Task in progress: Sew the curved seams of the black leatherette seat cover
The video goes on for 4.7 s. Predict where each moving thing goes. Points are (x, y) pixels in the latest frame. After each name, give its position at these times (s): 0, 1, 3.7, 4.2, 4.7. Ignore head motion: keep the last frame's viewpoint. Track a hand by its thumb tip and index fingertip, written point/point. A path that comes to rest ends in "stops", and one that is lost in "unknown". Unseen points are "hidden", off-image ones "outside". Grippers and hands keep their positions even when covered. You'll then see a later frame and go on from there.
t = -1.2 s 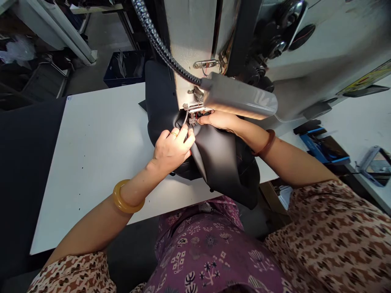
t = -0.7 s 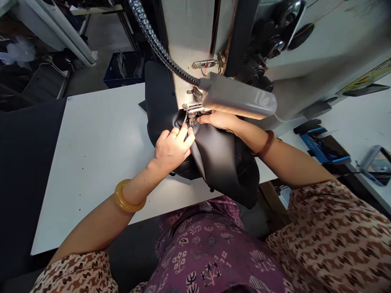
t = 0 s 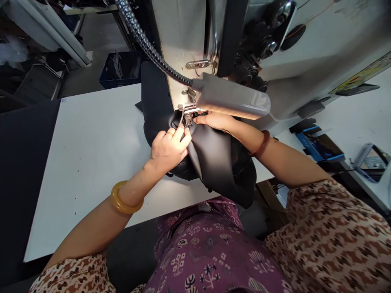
black leatherette seat cover: (200, 146) (197, 149) (222, 134) (211, 141) (200, 148)
left hand: (181, 144)/(188, 131) (193, 142)/(199, 135) unknown
right hand: (193, 120)/(190, 117) (203, 154)/(197, 149) (227, 129)/(225, 128) unknown

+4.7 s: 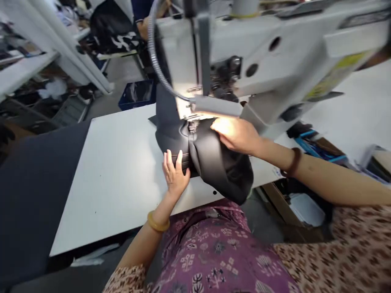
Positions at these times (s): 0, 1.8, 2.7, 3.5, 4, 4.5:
black leatherette seat cover: (202, 151) (195, 150) (192, 146) (195, 155) (194, 158) (191, 153)
left hand: (185, 167)/(181, 151) (172, 149)/(190, 143) (181, 164)/(182, 166) (176, 172)/(192, 168) (185, 160)/(195, 149) (182, 153)/(191, 148)

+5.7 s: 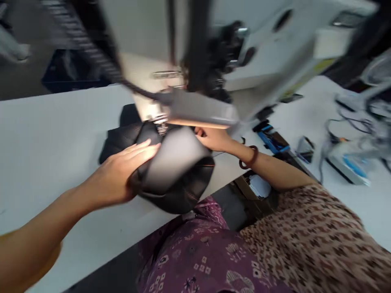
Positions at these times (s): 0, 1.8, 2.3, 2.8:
left hand: (143, 168)/(161, 149) (152, 176)/(165, 168) (153, 163)/(164, 153) (159, 170)/(160, 165)
right hand: (186, 133)/(192, 136) (191, 172)/(187, 163) (180, 158)/(170, 147) (186, 156)/(184, 158)

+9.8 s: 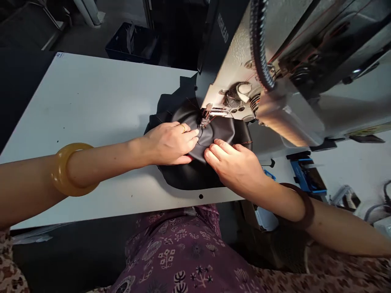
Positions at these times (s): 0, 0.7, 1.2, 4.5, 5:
left hand: (189, 157)/(193, 144) (192, 146)/(198, 135) unknown
right hand: (216, 157)/(212, 159) (221, 145)/(214, 142) (217, 147)/(208, 145) unknown

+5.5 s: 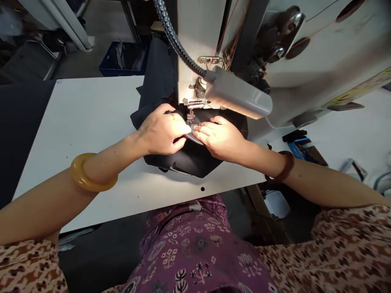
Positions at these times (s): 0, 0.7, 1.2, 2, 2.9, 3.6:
black leatherette seat cover: (186, 130) (185, 130) (186, 131) (177, 130) (169, 125) (169, 125)
left hand: (185, 137)/(187, 137) (184, 134)/(187, 134) (188, 134)/(187, 134) (157, 160)/(147, 172) (180, 135)/(182, 135) (184, 135)/(183, 132)
right hand: (204, 139)/(195, 136) (204, 134)/(198, 134) (205, 132)/(197, 132) (204, 138)/(190, 127) (200, 136)/(192, 133) (202, 132)/(194, 129)

